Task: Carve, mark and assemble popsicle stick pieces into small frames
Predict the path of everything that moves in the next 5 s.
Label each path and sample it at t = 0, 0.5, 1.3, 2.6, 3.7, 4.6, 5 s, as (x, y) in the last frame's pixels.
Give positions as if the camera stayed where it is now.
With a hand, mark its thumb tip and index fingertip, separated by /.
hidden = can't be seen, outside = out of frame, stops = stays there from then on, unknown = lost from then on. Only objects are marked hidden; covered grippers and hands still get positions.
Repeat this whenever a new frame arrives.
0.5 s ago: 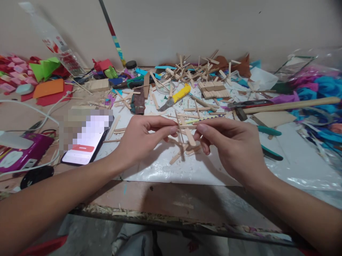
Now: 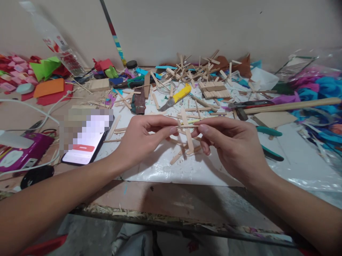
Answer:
crossed popsicle stick assembly: (187, 129) (186, 129) (183, 132) (178, 137) (178, 131) (170, 130) (171, 131)
left hand: (179, 129)/(181, 129) (182, 132)/(180, 129) (183, 135)/(181, 130) (185, 132)/(182, 139) (178, 127)/(174, 143) (167, 129)/(165, 137) (168, 121)/(164, 128)
right hand: (199, 128)/(197, 127) (199, 130)/(197, 127) (200, 133)/(201, 126) (193, 140)/(187, 135) (199, 131)/(198, 127) (190, 158)/(187, 162) (190, 158)/(188, 164)

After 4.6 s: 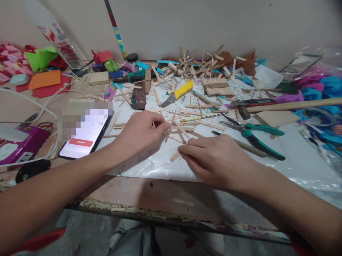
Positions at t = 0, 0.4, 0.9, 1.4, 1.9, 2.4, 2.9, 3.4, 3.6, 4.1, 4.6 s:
short flat popsicle stick: (177, 154) (178, 160) (199, 149) (197, 156) (220, 101) (202, 111) (195, 122) (191, 126) (190, 127) (193, 121) (188, 125)
long slotted popsicle stick: (197, 134) (195, 134) (191, 133) (190, 105) (187, 100) (182, 98) (188, 109) (188, 113) (187, 113) (184, 109) (186, 111)
left hand: (169, 125)/(166, 134) (170, 116)/(166, 123) (175, 114)/(174, 121) (171, 104)/(169, 100) (171, 103)/(172, 101) (172, 109)/(171, 111) (187, 120)/(188, 121) (187, 123)/(189, 125) (189, 124)/(193, 124) (180, 118)/(185, 109) (180, 122)/(190, 115)
right hand: (191, 156)/(187, 160) (191, 155)/(189, 161) (203, 136)/(202, 140) (203, 152)/(204, 157) (221, 109)/(224, 102) (205, 117)/(204, 114) (202, 125)/(196, 123) (202, 128)/(195, 125) (202, 129)/(194, 127) (203, 123)/(200, 122) (199, 129)/(190, 131)

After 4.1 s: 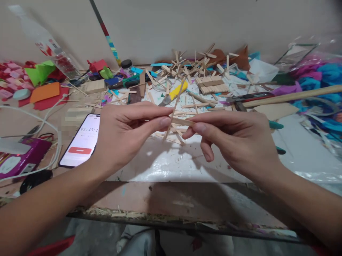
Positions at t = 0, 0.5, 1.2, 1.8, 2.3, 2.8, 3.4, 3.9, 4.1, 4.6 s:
crossed popsicle stick assembly: (165, 128) (165, 128) (165, 128) (165, 128) (165, 128) (165, 128) (182, 102) (175, 123) stops
long slotted popsicle stick: (174, 111) (177, 112) (178, 114) (180, 115) (166, 106) (144, 88) (136, 86) (137, 83) (144, 83) (161, 99)
narrow popsicle stick strip: (189, 134) (189, 134) (189, 134) (189, 134) (189, 134) (189, 134) (189, 134) (182, 136) (182, 140) (179, 118)
left hand: (171, 120)/(174, 111) (171, 124)/(179, 117) (176, 125)/(179, 124) (178, 125)/(179, 125) (181, 123)/(176, 128) (161, 100)/(162, 107) (151, 91)/(151, 103) (148, 92)/(153, 98) (148, 94)/(155, 102) (163, 111)/(163, 111)
right hand: (193, 123)/(189, 123) (191, 130)/(182, 132) (190, 128)/(187, 141) (192, 123)/(183, 138) (187, 131)/(189, 142) (206, 106)/(202, 104) (200, 112)/(200, 115) (195, 134)/(195, 137) (195, 137)/(196, 141) (192, 122)/(193, 124)

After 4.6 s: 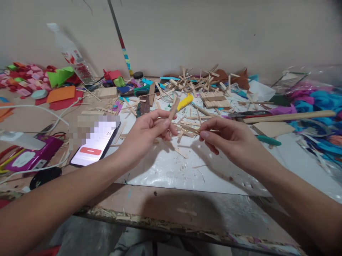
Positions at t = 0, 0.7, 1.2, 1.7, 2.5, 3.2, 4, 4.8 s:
long slotted popsicle stick: (173, 111) (183, 122) (186, 131) (186, 133) (191, 151) (162, 92) (168, 95) (176, 109)
narrow popsicle stick strip: (190, 129) (186, 134) (188, 138) (188, 139) (187, 156) (145, 88) (146, 90) (161, 102)
left hand: (174, 121)/(174, 121) (180, 127)/(180, 125) (189, 137)/(185, 133) (188, 141)/(186, 136) (189, 160)/(191, 160) (153, 100)/(149, 95) (153, 99)/(150, 96) (165, 112)/(162, 109)
right hand: (199, 134)/(199, 135) (196, 136)/(194, 138) (191, 142)/(188, 143) (192, 145)/(188, 147) (187, 158)/(191, 169) (191, 144)/(194, 150) (203, 135)/(202, 138) (208, 131)/(203, 131)

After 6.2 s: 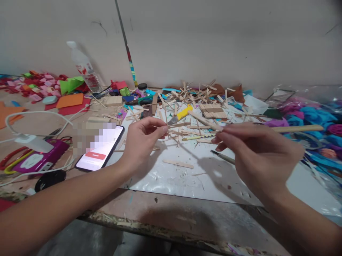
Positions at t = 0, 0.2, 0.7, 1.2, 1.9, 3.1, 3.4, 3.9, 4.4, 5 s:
long slotted popsicle stick: (179, 125) (178, 124) (177, 125) (189, 137) (186, 134) (191, 137) (194, 134) (197, 136) (200, 139) (202, 143)
narrow popsicle stick strip: (166, 119) (166, 118) (178, 136) (182, 139) (188, 144) (184, 141) (183, 140) (184, 141) (185, 143) (184, 154)
flat popsicle stick piece: (206, 122) (191, 134) (190, 139) (183, 138) (188, 150) (188, 151) (188, 149) (190, 150) (192, 151) (188, 149)
left hand: (172, 128)/(167, 128) (171, 129)/(168, 128) (177, 137)/(178, 136) (178, 144)/(180, 142) (180, 146)/(181, 144) (182, 149)/(187, 139) (180, 146)/(187, 142) (182, 147)/(188, 142) (184, 151)/(191, 146) (187, 151)/(182, 148)
right hand: (221, 136)/(226, 133) (204, 150)/(207, 150) (198, 153)/(199, 153) (186, 157)/(190, 153) (185, 165)/(194, 161) (189, 165)/(192, 163) (190, 155)/(191, 149) (191, 156)/(194, 155) (192, 154)/(192, 155) (192, 154)/(190, 156)

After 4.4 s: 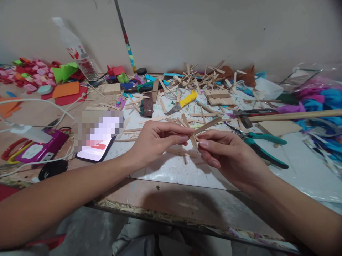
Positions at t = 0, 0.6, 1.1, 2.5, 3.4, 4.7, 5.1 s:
long slotted popsicle stick: (207, 126) (209, 130) (209, 138) (213, 131) (193, 127) (188, 116) (183, 117)
narrow popsicle stick strip: (189, 131) (188, 142) (189, 131) (194, 139) (193, 136) hidden (205, 140)
flat popsicle stick piece: (197, 139) (192, 137) (194, 145) (190, 130) (197, 140) (190, 137) (228, 114)
left hand: (188, 140)/(196, 133) (191, 139)/(186, 136) (191, 141)/(185, 139) (197, 144)/(190, 138) (185, 139)/(184, 143) (175, 122)/(175, 128) (183, 129)/(187, 136)
right hand: (197, 142)/(197, 144) (197, 142)/(195, 145) (192, 151)/(192, 160) (196, 144)/(196, 154) (196, 144)/(195, 154) (190, 156)/(188, 170) (240, 118)/(235, 105)

